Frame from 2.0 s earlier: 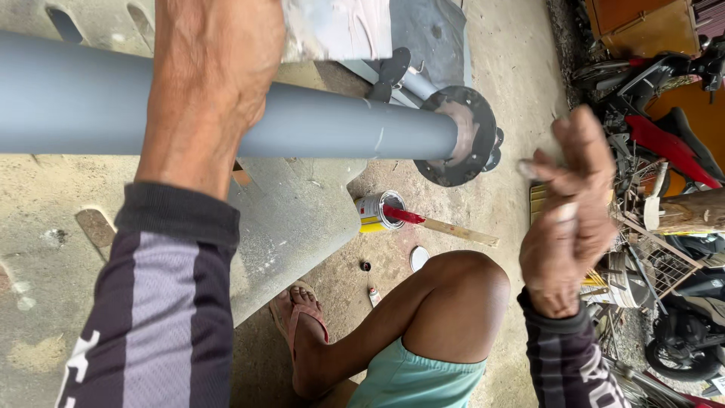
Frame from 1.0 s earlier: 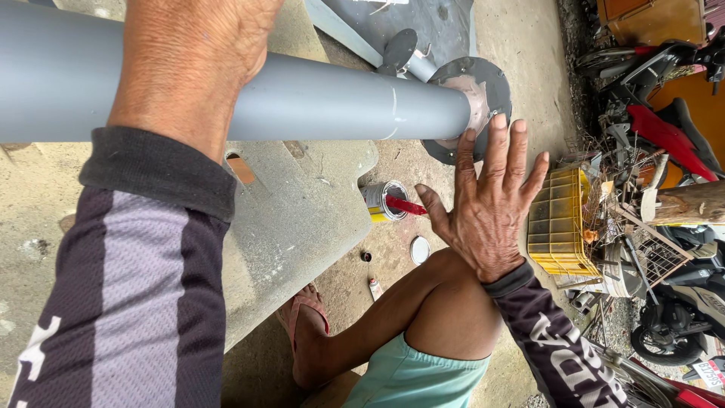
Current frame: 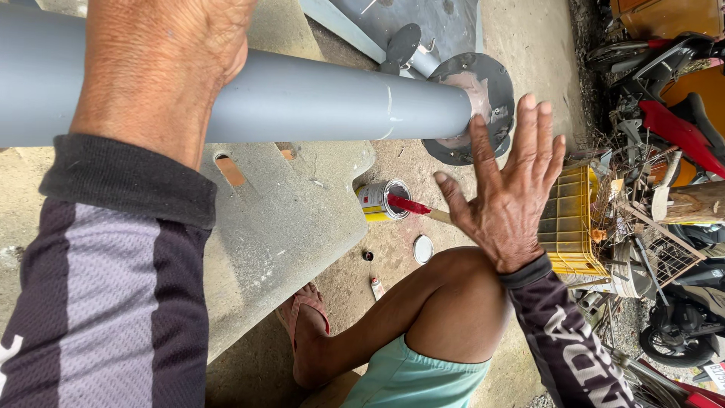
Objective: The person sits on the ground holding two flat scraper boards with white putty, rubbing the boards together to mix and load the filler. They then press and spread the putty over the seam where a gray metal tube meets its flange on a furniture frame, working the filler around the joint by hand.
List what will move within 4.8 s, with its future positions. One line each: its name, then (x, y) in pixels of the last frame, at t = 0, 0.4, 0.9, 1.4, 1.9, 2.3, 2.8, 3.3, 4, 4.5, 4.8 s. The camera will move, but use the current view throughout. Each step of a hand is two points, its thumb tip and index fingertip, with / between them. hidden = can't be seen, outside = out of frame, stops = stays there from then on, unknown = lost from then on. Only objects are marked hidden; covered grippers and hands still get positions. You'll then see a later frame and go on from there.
mixing board with white putty and red dab: outside outside outside (517, 33) outside outside outside (445, 64) (478, 305) (449, 262) (461, 286)
metal scraper sheet with purple stain: hidden hidden hidden hidden hidden hidden hidden outside (526, 167) (552, 281) (519, 302)
right hand: (438, 172)/(476, 117) (420, 205)/(442, 161) (631, 251)/(606, 137) (554, 257)/(494, 128) (442, 213)/(403, 179) (431, 177)/(416, 143) (460, 172)/(436, 132) (447, 213)/(545, 173) (595, 203)/(551, 168) (543, 301)/(550, 297) (489, 343)/(501, 331)

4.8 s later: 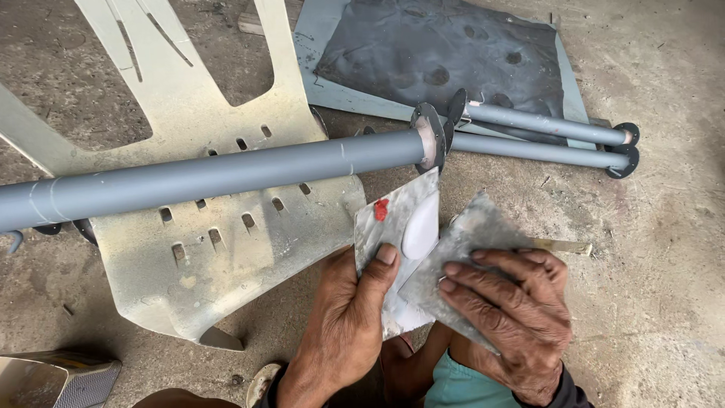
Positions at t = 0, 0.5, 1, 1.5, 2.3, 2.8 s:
mixing board with white putty and red dab: (399, 249) (360, 276) (375, 295) (360, 280) (357, 280) (348, 297)
metal scraper sheet with purple stain: (467, 266) (442, 308) (438, 340) (495, 285) (483, 317) (434, 295)
left hand: (382, 254)/(400, 282) (334, 280)/(355, 308) (359, 299)/(368, 278) (356, 301)/(364, 309) (351, 288)/(364, 292) (329, 302)/(336, 277)
right hand: (452, 302)/(448, 286) (453, 348)/(432, 328) (434, 394)/(436, 376) (491, 319)/(468, 298) (495, 350)/(490, 339) (448, 340)/(430, 322)

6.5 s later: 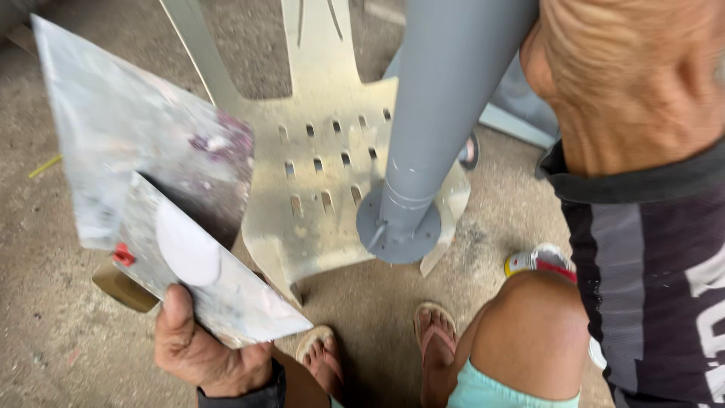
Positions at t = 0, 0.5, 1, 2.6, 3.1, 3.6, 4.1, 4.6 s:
gray metal tube with flanges: hidden hidden outside hidden hidden (380, 86) (335, 62) (335, 62)
mixing board with white putty and red dab: (204, 270) (161, 289) (233, 258) (184, 297) (181, 296) (235, 264) (291, 253) (307, 255)
metal scraper sheet with purple stain: (142, 136) (136, 167) (191, 141) (150, 167) (134, 166) (181, 145) (273, 139) (297, 143)
left hand: (168, 297)/(172, 251) (140, 329)/(170, 294) (200, 278)/(215, 234) (151, 324)/(180, 276) (150, 335)/(188, 278) (200, 293)/(220, 247) (267, 284)/(285, 248) (285, 281)/(305, 253)

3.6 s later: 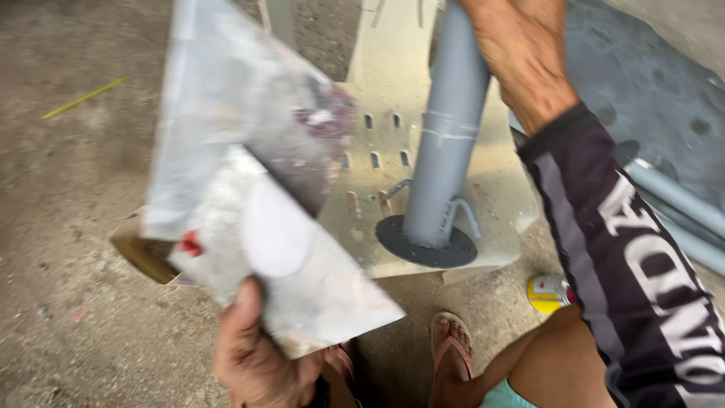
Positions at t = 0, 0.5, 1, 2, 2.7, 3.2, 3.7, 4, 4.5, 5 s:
gray metal tube with flanges: (459, 85) (458, 59) (458, 59) (463, 34) (438, 62) (430, 98) (460, 132) (481, 150) (461, 236) (457, 281)
mixing board with white putty and red dab: (283, 258) (344, 256) (360, 260) (361, 18) hidden hidden hidden (490, 80) hidden hidden
metal scraper sheet with purple stain: (244, 119) (345, 129) (370, 137) outside hidden hidden hidden hidden hidden hidden
left hand: (249, 288)/(266, 235) (318, 286)/(335, 247) (336, 285)/(355, 255) (306, 12)/outside unknown
right hand: outside (545, 366)/(480, 261) (487, 381)/(434, 283) (546, 209)/(559, 148) (409, 288)/(512, 207) (441, 297)/(528, 203) (452, 306)/(523, 214) (492, 336)/(520, 284) (442, 333)/(467, 262) (429, 324)/(467, 258)

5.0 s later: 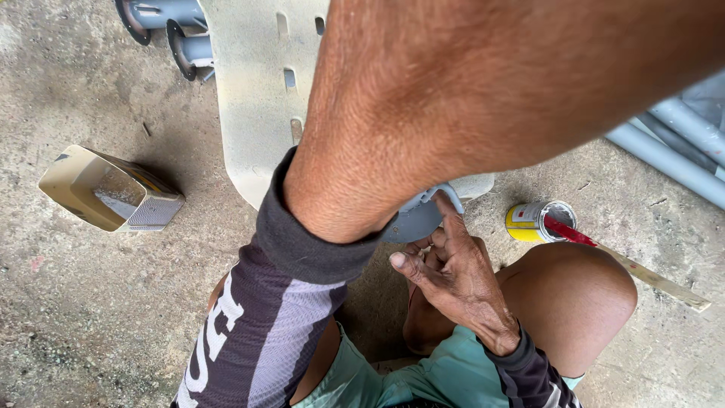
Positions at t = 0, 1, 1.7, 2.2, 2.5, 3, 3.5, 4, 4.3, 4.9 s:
gray metal tube with flanges: (417, 215) (413, 220) (415, 228) (417, 225) (419, 223) (417, 213) (439, 129) (385, 146) outside (399, 105)
mixing board with white putty and red dab: hidden hidden hidden outside (678, 43) (649, 16) outside outside outside outside
left hand: (649, 110)/(678, 10) (699, 107)/(723, 28) (713, 94)/outside (675, 109)/(685, 63) (515, 36)/outside outside outside outside outside outside
right hand: (394, 260)/(438, 189) (409, 264)/(439, 203) (403, 257)/(433, 204) (345, 294)/(406, 216) (316, 289)/(385, 207) (451, 273)/(489, 229) (542, 228)/(509, 160) (370, 152)/(365, 59) (370, 114)/(408, 5) (358, 124)/(427, 8)

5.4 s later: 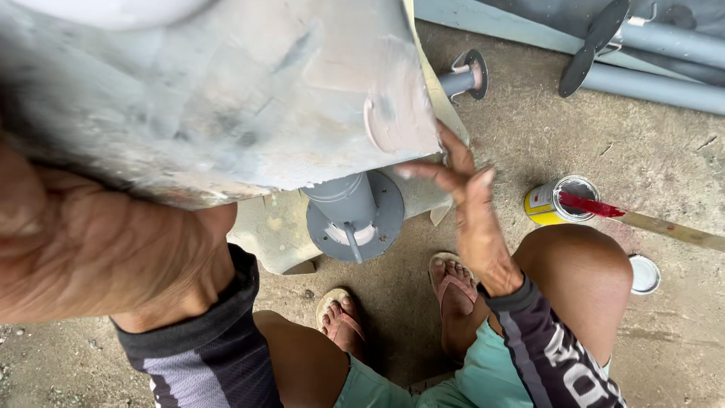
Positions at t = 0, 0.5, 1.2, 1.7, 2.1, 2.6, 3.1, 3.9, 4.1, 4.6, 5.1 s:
gray metal tube with flanges: (342, 198) (347, 216) (355, 204) (347, 205) (338, 196) (365, 210) (378, 103) (321, 158) (320, 157) (315, 143) (325, 113)
mixing board with white putty and red dab: (238, 85) (274, 105) (290, 108) (276, 100) (227, 64) (234, 11) (129, 70) (321, 172) (319, 177) (311, 187) (245, 206)
metal scraper sheet with purple stain: hidden hidden hidden hidden hidden outside outside (352, 111) (351, 115) (350, 115) (259, 119)
left hand: (49, 99)/(85, 71) (93, 119)/(124, 91) (125, 112)/(145, 79) (107, 99)/(123, 59) (88, 104)/(94, 59) (112, 78)/(114, 34) (91, 190)/(56, 110) (287, 177)/(306, 157) (284, 183)/(309, 162) (276, 204)/(293, 184) (204, 223)/(224, 187)
right hand: (487, 171)/(438, 113) (434, 189)/(388, 185) (418, 241)/(387, 208) (402, 245)/(382, 216) (399, 223)/(404, 90) (377, 187)/(355, 54) (393, 165)/outside (414, 180)/(390, 74) (416, 174)/(393, 78) (399, 162)/(394, 83) (378, 136)/(373, 58)

